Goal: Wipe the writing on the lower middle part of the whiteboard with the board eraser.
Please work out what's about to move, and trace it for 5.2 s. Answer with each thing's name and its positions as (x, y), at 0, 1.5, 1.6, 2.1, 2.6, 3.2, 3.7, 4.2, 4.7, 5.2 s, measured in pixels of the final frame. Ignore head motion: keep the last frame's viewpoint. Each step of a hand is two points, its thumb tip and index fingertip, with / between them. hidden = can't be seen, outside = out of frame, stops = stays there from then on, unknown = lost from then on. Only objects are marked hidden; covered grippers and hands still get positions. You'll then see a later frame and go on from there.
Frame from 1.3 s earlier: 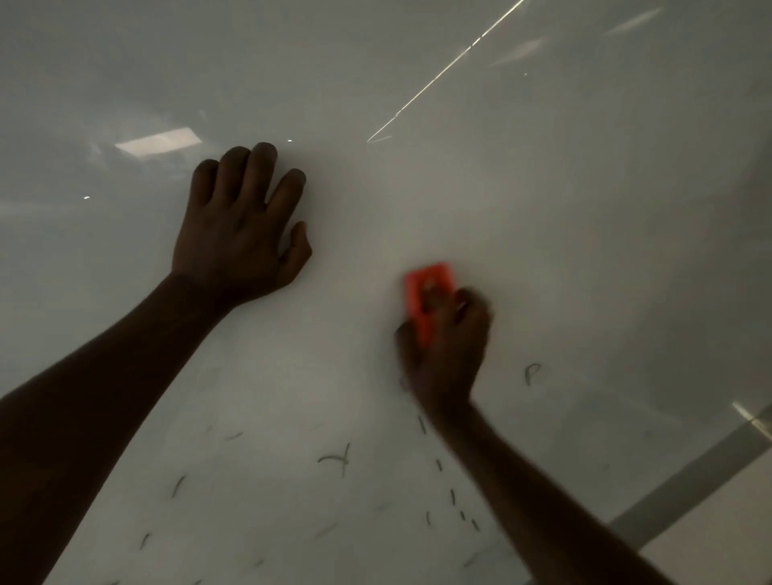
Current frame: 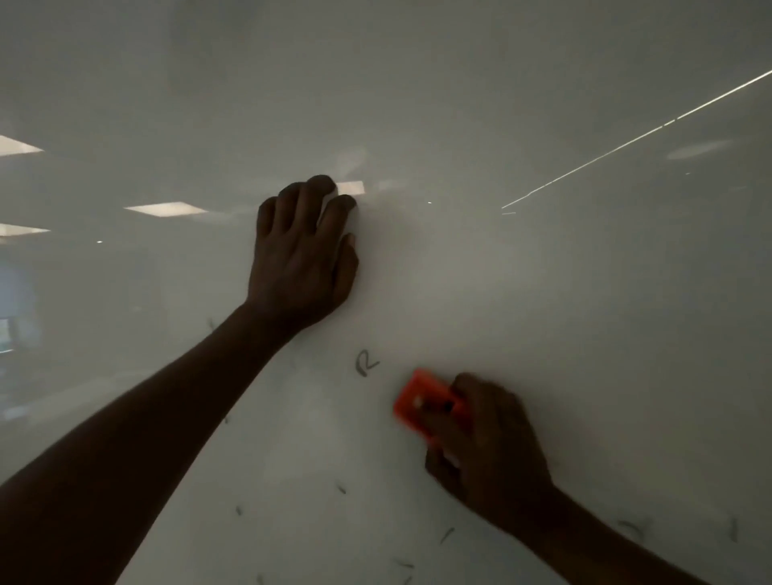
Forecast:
red board eraser: (442, 413) (256, 199) (220, 322) (256, 272) (265, 473) (325, 437) (467, 469) (459, 527) (429, 532) outside
left hand: (345, 235)/(337, 204) (124, 292)/(123, 242) (125, 294)/(123, 241) (136, 303)/(135, 256) (230, 363)/(247, 325) (227, 366)/(242, 327) (239, 360)/(246, 327) (434, 358)/(448, 327) (437, 353)/(446, 326) (382, 488)/(404, 457)
right hand: (438, 431)/(427, 395) (251, 231)/(248, 181) (236, 375)/(208, 338) (256, 300)/(241, 254) (264, 496)/(236, 473) (317, 465)/(300, 434) (438, 489)/(461, 475) (465, 532)/(464, 512) (417, 560)/(415, 510) outside

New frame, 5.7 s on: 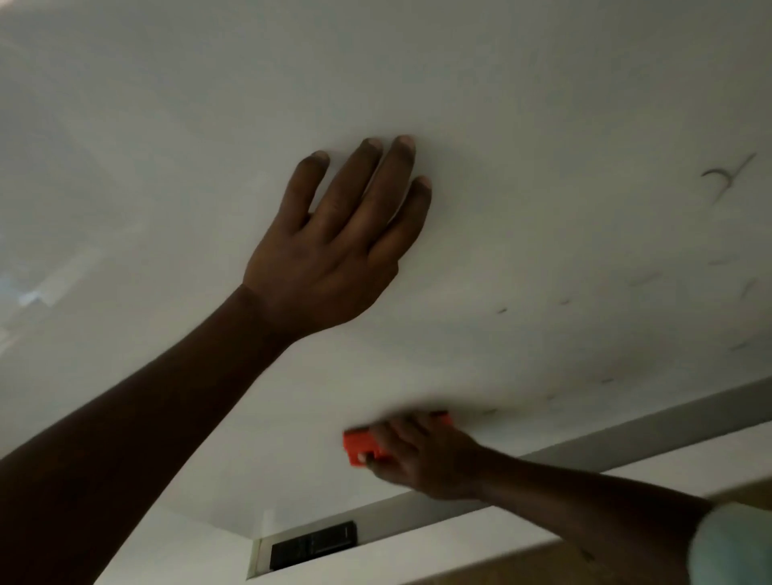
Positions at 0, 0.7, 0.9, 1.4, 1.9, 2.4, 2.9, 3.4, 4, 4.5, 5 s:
red board eraser: (396, 438) (433, 439) (438, 411) (418, 429) (431, 441) (505, 359) (599, 402) (605, 317) outside outside (751, 271)
left hand: (379, 220)/(403, 167) (377, 218)/(399, 165) (376, 216)/(398, 163) (376, 225)/(404, 167) (464, 229)/(491, 185) (567, 212)/(592, 176) (567, 217)/(591, 176) (562, 223)/(592, 176) (564, 224)/(590, 181) outside outside
right hand: (383, 455)/(362, 446) (424, 458)/(408, 447) (416, 423)/(395, 413) (408, 449)/(384, 442) (421, 457)/(414, 441) (478, 373)/(486, 353) (597, 390)/(602, 393) (588, 299)/(602, 296) outside outside (729, 259)/(740, 250)

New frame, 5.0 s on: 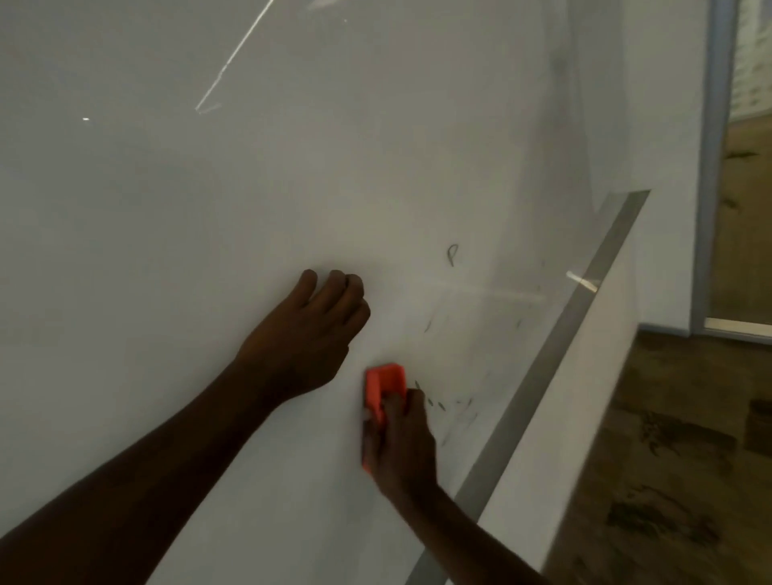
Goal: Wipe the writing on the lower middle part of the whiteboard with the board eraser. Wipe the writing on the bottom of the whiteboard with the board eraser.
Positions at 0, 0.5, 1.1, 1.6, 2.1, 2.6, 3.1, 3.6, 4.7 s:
red board eraser: (385, 414) (383, 412) (429, 436) (414, 501) (497, 353) (414, 359) (412, 288) (410, 244) (541, 313)
left hand: (331, 326)/(345, 298) (336, 323)/(346, 294) (341, 318)/(347, 295) (342, 318)/(347, 293) (338, 323)/(347, 294) (344, 327)/(353, 294) (344, 327)/(354, 295) (352, 319)/(351, 295) (467, 251)/(468, 228)
right hand: (364, 415)/(377, 398) (378, 399)/(386, 391) (435, 422)/(440, 419) (419, 484)/(432, 462) (503, 345)/(502, 346) (403, 350)/(410, 346) (408, 271)/(418, 273) (399, 232)/(418, 201) (554, 282)/(556, 290)

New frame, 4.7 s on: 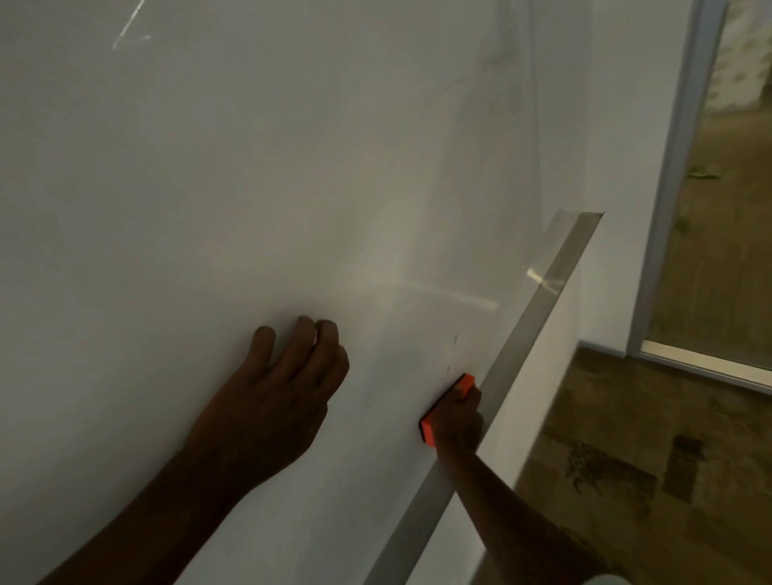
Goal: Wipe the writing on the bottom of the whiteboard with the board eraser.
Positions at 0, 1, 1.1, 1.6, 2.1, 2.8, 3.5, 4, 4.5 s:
red board eraser: (446, 409) (338, 97) (175, 74) outside hidden (287, 510) (377, 564) outside outside
left hand: (308, 379)/(313, 340) (291, 373)/(294, 348) (203, 348)/(213, 299) outside outside (196, 511)/(209, 464) (217, 521)/(225, 470) (202, 540)/(225, 476) (219, 519)/(233, 459)
right hand: (465, 371)/(470, 371) (302, 68)/(345, 28) (133, 71)/outside outside unknown

